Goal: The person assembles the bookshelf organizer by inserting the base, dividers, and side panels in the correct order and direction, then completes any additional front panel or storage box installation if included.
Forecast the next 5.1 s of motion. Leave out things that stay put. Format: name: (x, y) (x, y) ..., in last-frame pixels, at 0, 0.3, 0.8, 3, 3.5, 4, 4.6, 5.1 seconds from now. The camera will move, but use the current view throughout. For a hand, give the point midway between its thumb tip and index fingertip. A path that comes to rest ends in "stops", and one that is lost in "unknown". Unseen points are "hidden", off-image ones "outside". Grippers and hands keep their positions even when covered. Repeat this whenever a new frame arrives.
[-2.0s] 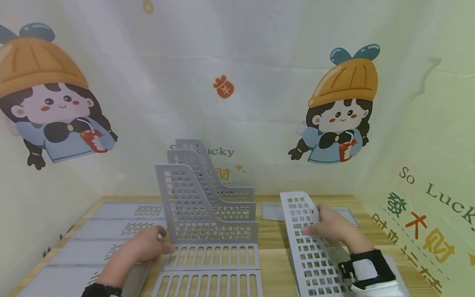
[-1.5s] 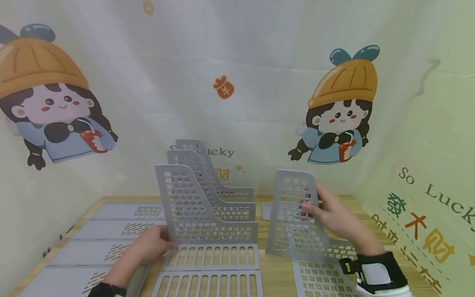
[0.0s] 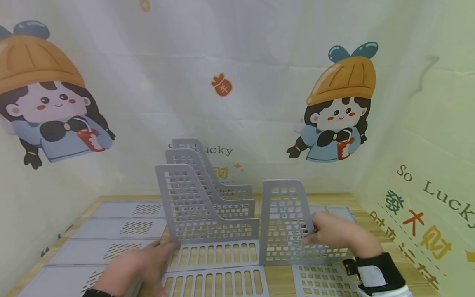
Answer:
gray lattice divider panel: (292, 232) (291, 230) (245, 236) (190, 239) stops
gray lattice side panel: (324, 281) (324, 281) (324, 281) (324, 281) (319, 273) (318, 271) (312, 254) (309, 255)
right hand: (290, 233) (290, 237) (254, 241) (266, 250) (300, 250) (299, 247) (294, 217) (292, 224)

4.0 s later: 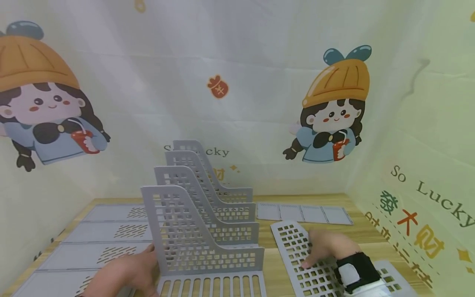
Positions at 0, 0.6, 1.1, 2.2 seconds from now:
gray lattice side panel: (314, 271) (307, 254) (303, 256) (303, 265)
right hand: (296, 248) (290, 218) (288, 225) (295, 240)

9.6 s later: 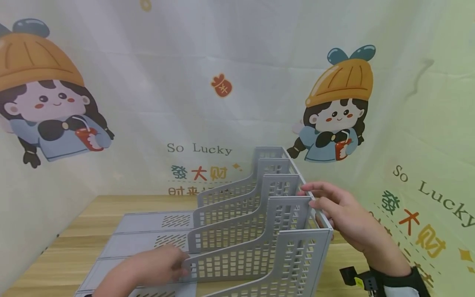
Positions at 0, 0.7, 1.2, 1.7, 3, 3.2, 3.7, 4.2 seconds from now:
left hand: (185, 268) outside (187, 270) (194, 237) (191, 217) (196, 217) (196, 215) (194, 198)

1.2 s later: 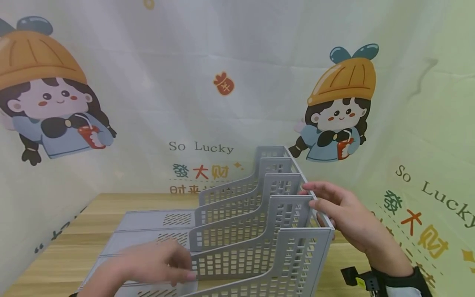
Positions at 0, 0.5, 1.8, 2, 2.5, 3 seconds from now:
left hand: (189, 268) (195, 235) (192, 216) (197, 216) (198, 214) (195, 197)

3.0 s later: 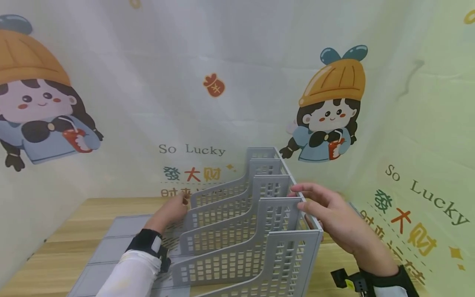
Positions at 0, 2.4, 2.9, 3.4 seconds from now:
gray file organizer frame with slotted base: (251, 223) hidden (242, 227) (233, 230)
gray lattice divider panel: (251, 257) hidden (250, 264) (237, 267)
large gray back panel with vents: (119, 249) (143, 252) (155, 254) hidden
left hand: (187, 200) (112, 236) (127, 236) unknown

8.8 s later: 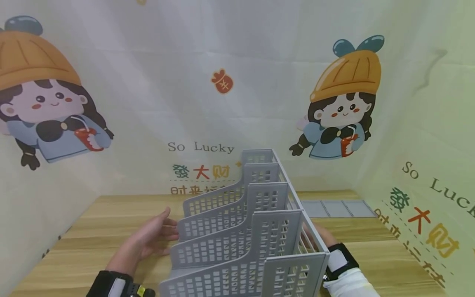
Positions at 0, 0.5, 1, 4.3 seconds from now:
gray file organizer frame with slotted base: hidden (246, 228) (246, 228) (232, 226)
gray lattice divider panel: hidden (249, 269) (249, 268) (223, 245)
gray lattice side panel: hidden (287, 281) (287, 282) (220, 287)
large gray back panel with vents: hidden (195, 268) (195, 268) (182, 235)
left hand: (174, 211) (178, 215) (181, 219) (196, 182)

